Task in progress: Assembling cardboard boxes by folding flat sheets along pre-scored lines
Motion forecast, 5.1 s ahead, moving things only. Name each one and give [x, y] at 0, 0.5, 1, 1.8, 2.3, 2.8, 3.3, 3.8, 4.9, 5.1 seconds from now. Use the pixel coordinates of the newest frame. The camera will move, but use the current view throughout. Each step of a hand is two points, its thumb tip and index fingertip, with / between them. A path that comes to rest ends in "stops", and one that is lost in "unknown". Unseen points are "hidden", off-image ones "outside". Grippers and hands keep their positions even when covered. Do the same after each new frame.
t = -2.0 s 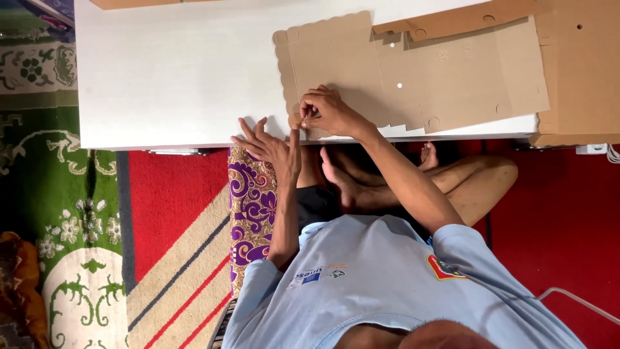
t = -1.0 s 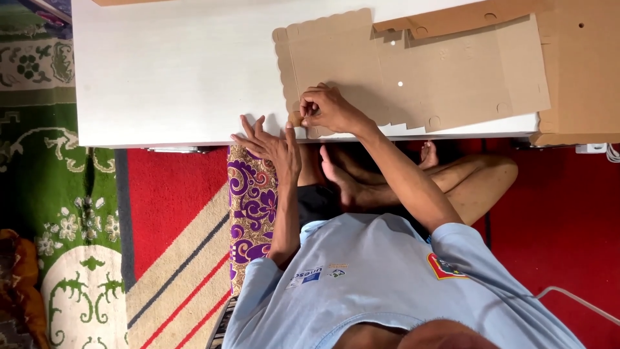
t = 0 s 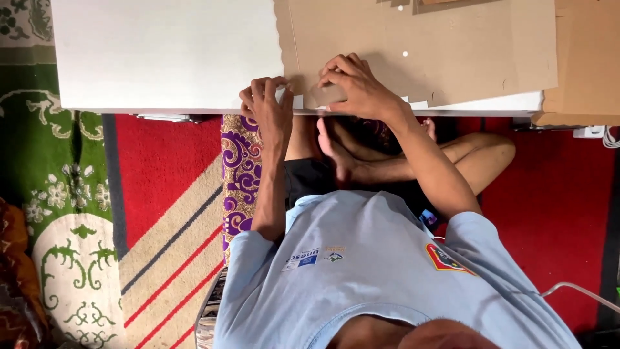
left hand: [292, 89]/[287, 83] [293, 90]/[291, 80] [296, 95]/[291, 86] [295, 85]/[254, 72] [283, 90]/[238, 66] [279, 95]/[238, 67] [289, 93]/[287, 82] [281, 93]/[286, 84] stops
right hand: [330, 108]/[324, 90] [325, 75]/[322, 64] [297, 81]/[314, 81] [297, 82]/[315, 78] [297, 81]/[314, 77] [299, 81]/[315, 77] [295, 92]/[313, 83] [300, 94]/[313, 89] [299, 96]/[311, 90] [294, 93]/[310, 85]

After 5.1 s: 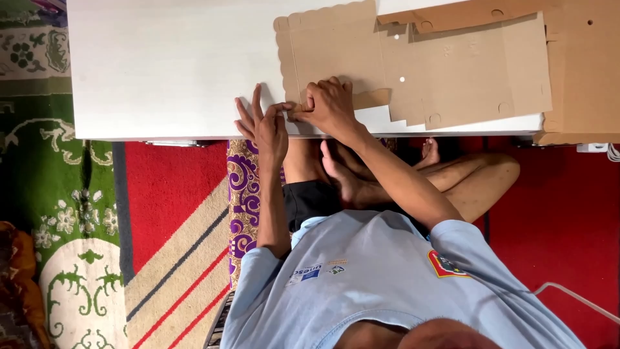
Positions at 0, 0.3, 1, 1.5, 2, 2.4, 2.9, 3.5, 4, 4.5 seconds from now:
left hand: [282, 113]/[289, 109] [289, 115]/[288, 110] [306, 120]/[302, 112] [302, 121]/[302, 115] [302, 118]/[300, 118] [301, 118]/[297, 114] [299, 124]/[299, 118] stops
right hand: [297, 116]/[312, 109] [305, 116]/[313, 111] [311, 111]/[321, 107] [314, 115]/[324, 110] [353, 113]/[370, 103] [384, 106]/[397, 97] [313, 117]/[323, 113] [377, 112]/[392, 103] [321, 123]/[326, 118] [320, 114]/[319, 109]

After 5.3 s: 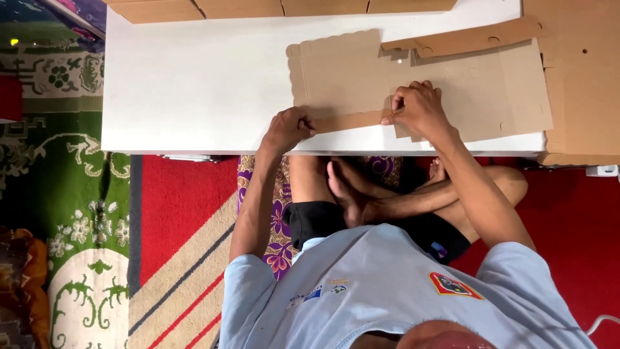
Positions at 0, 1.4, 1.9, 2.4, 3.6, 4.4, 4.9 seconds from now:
left hand: [313, 134]/[314, 130] [305, 133]/[308, 128] [361, 124]/[352, 118] [365, 126]/[348, 113] [369, 126]/[360, 118] [309, 133]/[294, 120] [345, 128]/[344, 119]
right hand: [383, 124]/[395, 113] [361, 124]/[374, 114] [367, 128]/[380, 120] [372, 131]/[378, 123] [373, 135]/[379, 120] stops

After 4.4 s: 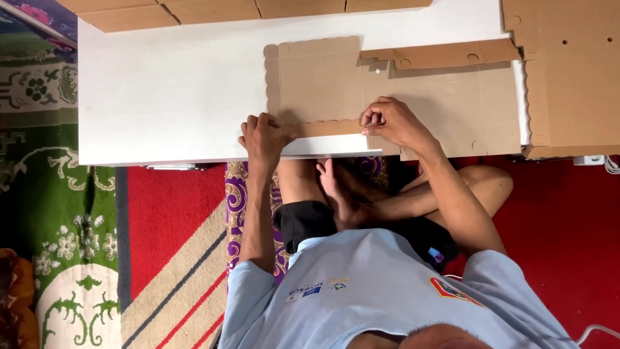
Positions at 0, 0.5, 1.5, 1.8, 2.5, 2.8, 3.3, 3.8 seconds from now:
left hand: [295, 137]/[278, 126] [331, 132]/[329, 123] [300, 135]/[294, 126] [289, 133]/[284, 125] [345, 133]/[331, 122] [298, 135]/[280, 128] [310, 129]/[308, 123] [362, 128]/[350, 120]

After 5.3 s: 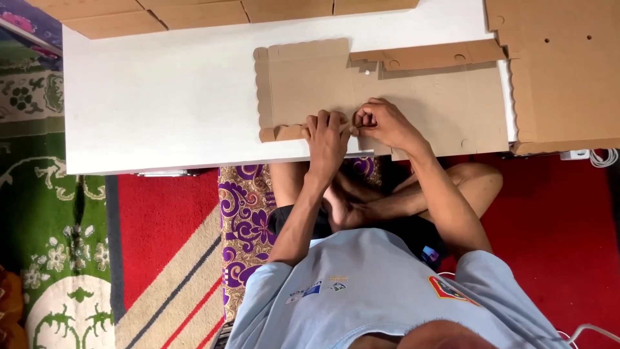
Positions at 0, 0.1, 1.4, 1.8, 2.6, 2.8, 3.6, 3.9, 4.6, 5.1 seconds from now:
left hand: [351, 130]/[342, 123] [352, 130]/[342, 123] [351, 129]/[344, 123] [333, 132]/[315, 125] [293, 129]/[293, 120] [349, 127]/[342, 120] [307, 134]/[288, 123] [283, 137]/[271, 129] [351, 128]/[340, 122] [300, 135]/[280, 123]

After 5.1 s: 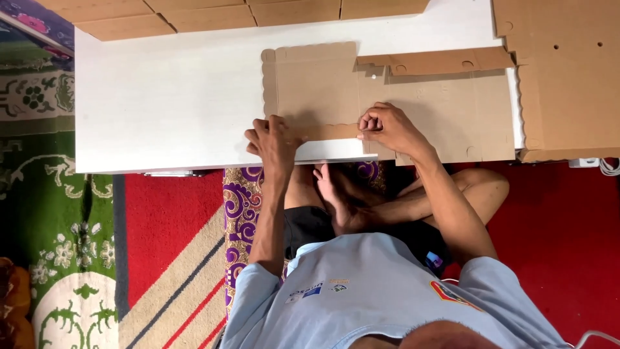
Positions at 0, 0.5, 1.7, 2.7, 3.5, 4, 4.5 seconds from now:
left hand: [305, 138]/[285, 127] [288, 135]/[278, 126] [308, 140]/[291, 127] [352, 136]/[346, 128] [297, 139]/[288, 127] [285, 138]/[289, 129] [353, 132]/[344, 122]

